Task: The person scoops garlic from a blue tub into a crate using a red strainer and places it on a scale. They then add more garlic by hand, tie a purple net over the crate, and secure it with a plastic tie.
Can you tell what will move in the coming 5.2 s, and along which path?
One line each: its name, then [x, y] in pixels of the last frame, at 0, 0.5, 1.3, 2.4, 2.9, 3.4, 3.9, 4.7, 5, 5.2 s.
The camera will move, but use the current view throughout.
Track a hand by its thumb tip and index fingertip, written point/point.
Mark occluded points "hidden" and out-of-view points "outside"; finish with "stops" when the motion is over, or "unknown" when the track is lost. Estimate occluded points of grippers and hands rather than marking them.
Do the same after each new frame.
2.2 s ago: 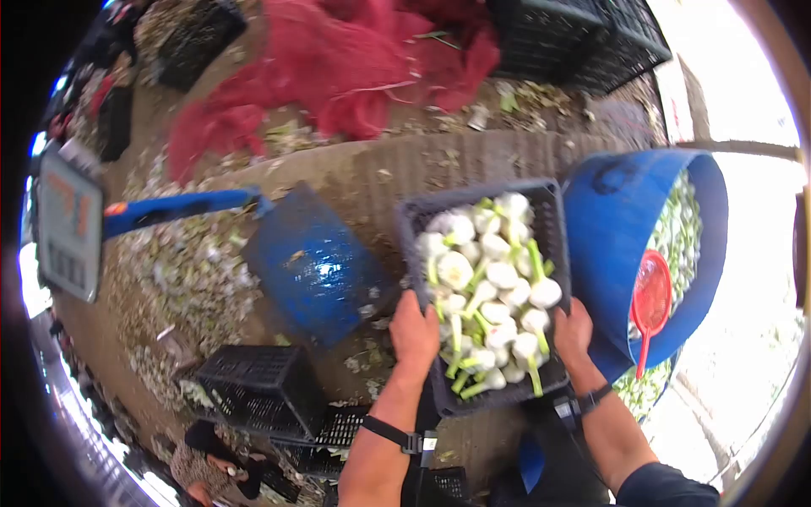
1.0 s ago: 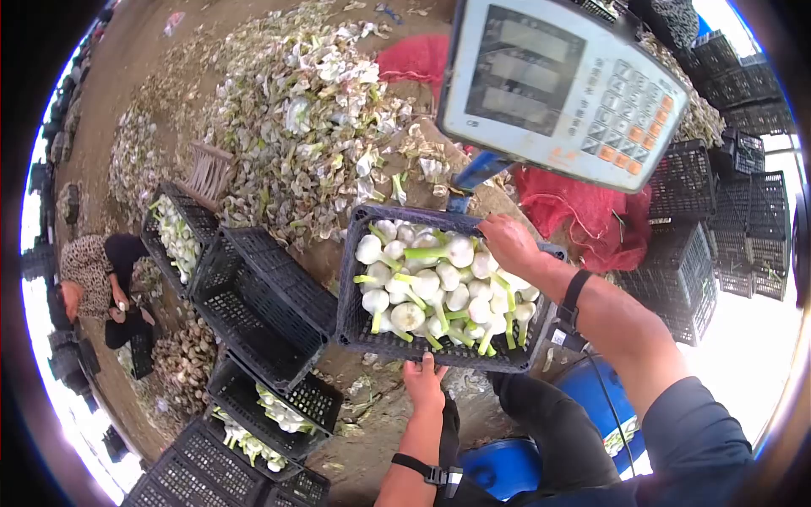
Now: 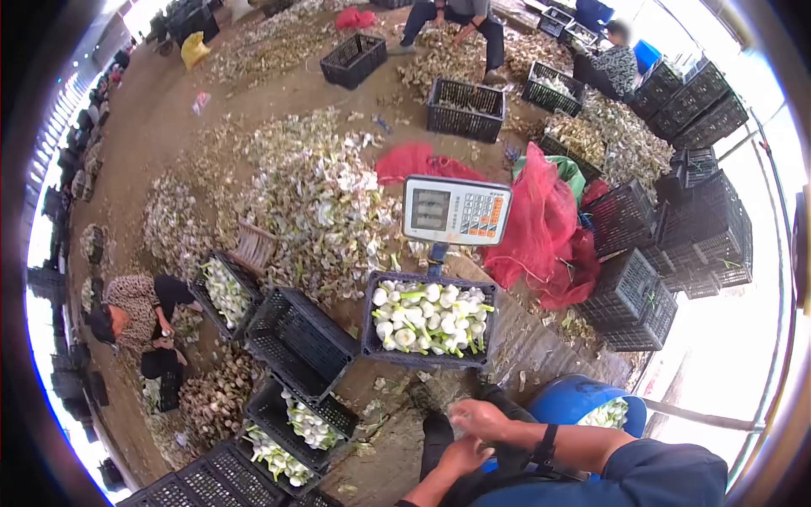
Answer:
left hand: [488, 447]/[482, 433] [506, 470]/[508, 447] outside outside outside/[338, 506] [337, 506]/[335, 505] stops
right hand: [456, 418]/[454, 408] [460, 444]/[459, 429] [569, 447]/[568, 448] [218, 422]/[216, 409] [300, 445]/[293, 440] [298, 434]/[297, 427] [304, 428]/[304, 421] [301, 430]/[300, 427] [295, 424]/[297, 421] [296, 426]/[299, 425]

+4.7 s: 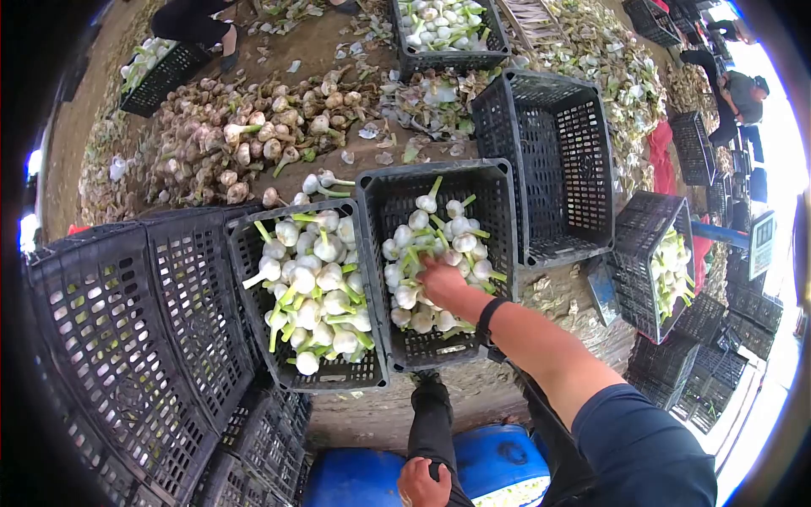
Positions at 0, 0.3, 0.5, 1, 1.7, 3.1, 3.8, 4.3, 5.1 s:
handful of white garlic bulbs: [428, 267] [435, 274] [449, 281] [581, 346] [579, 506] [512, 500] [626, 457] [673, 331] hidden
left hand: [442, 466]/[430, 460] [447, 465]/[436, 462] [448, 466]/[437, 462] [436, 465]/[424, 457] [486, 497]/[490, 485] [526, 482]/[525, 471] [515, 483]/[511, 470] [494, 492]/[476, 483] [533, 505]/[525, 501]
right hand: [428, 287]/[424, 280] [445, 275]/[450, 272] [456, 282]/[461, 283] [590, 345]/[575, 345] outside/[577, 506] [513, 500]/[506, 501] [627, 459]/[623, 455] [669, 344]/[665, 346] [670, 321]/[668, 315]

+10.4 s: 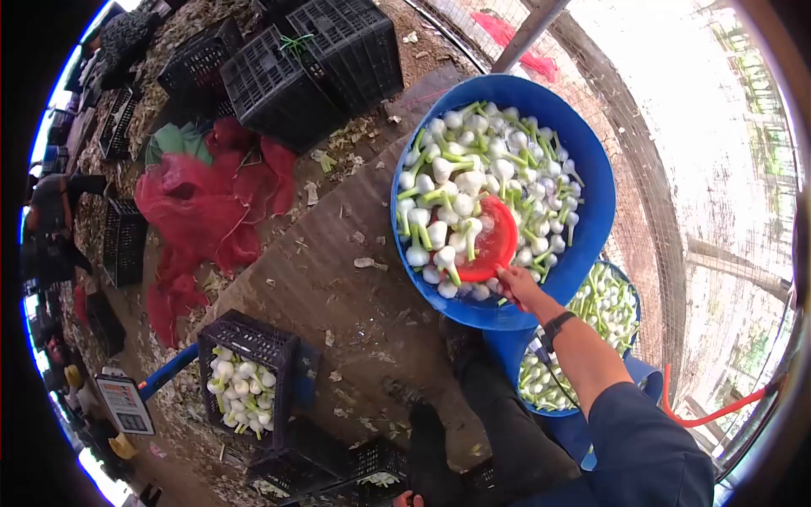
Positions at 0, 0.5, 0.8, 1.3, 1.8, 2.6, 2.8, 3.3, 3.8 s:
red plastic strainer: [482, 240] [527, 253] [496, 253] [262, 408] [255, 407] [330, 437] [347, 420] [533, 274] [499, 249]
scoopful of garlic bulbs: [459, 241] [514, 243] [480, 253] [250, 414] hidden hidden hidden hidden hidden
left hand: [416, 496]/[408, 492] [418, 498]/[408, 493] [402, 506]/[392, 504] outside outside outside outside [372, 505]/[375, 497] [392, 494]/[394, 490]
right hand: [499, 267]/[496, 277] [554, 293]/[551, 304] [536, 305]/[535, 313] [305, 442]/[309, 443] [282, 438]/[285, 428] [377, 476]/[380, 474] [398, 463]/[403, 464] [546, 327]/[547, 323] [510, 279]/[510, 279]

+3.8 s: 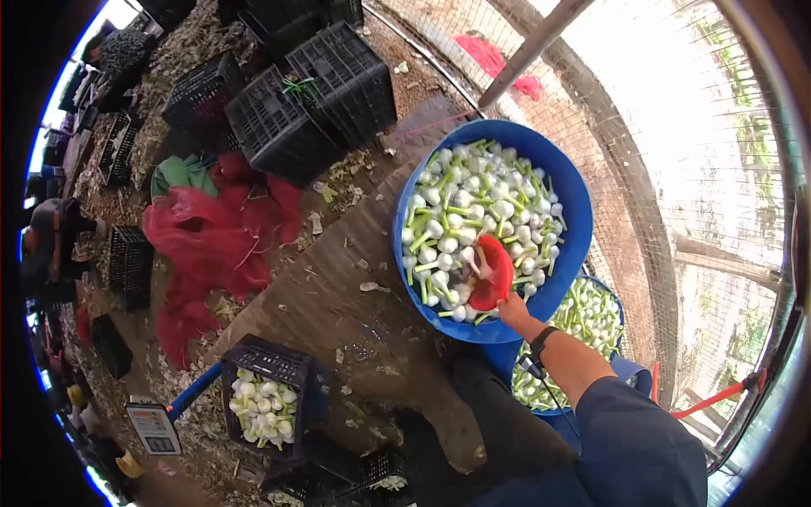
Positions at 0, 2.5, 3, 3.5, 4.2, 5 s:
red plastic strainer: [489, 273] hidden hidden [484, 252] stops

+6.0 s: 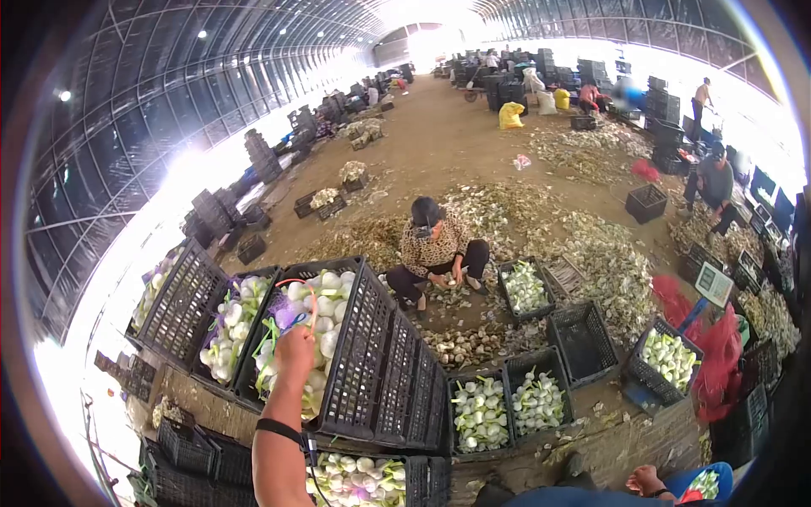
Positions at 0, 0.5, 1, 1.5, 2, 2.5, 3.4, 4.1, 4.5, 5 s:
red plastic tie: [312, 298] [527, 314] [654, 391] [718, 403] [708, 385] [681, 357] [705, 352] [697, 347] [698, 343] [684, 338]
left hand: [311, 338]/[306, 339] [504, 421]/[499, 418] [606, 459]/[601, 457] [651, 427]/[643, 423] [662, 377]/[657, 375] [665, 363]/[663, 360] [667, 370]/[667, 369] [666, 371]/[666, 368] [672, 373]/[670, 366] [660, 393]/[655, 389]
right hand: [634, 473]/[635, 472] [595, 435]/[584, 438] [646, 403]/[638, 408] [710, 409]/[705, 411] [702, 396]/[700, 400] [674, 366]/[673, 370] [701, 362]/[702, 363] [694, 358]/[696, 356] [696, 353]/[698, 351] [682, 350]/[683, 349]

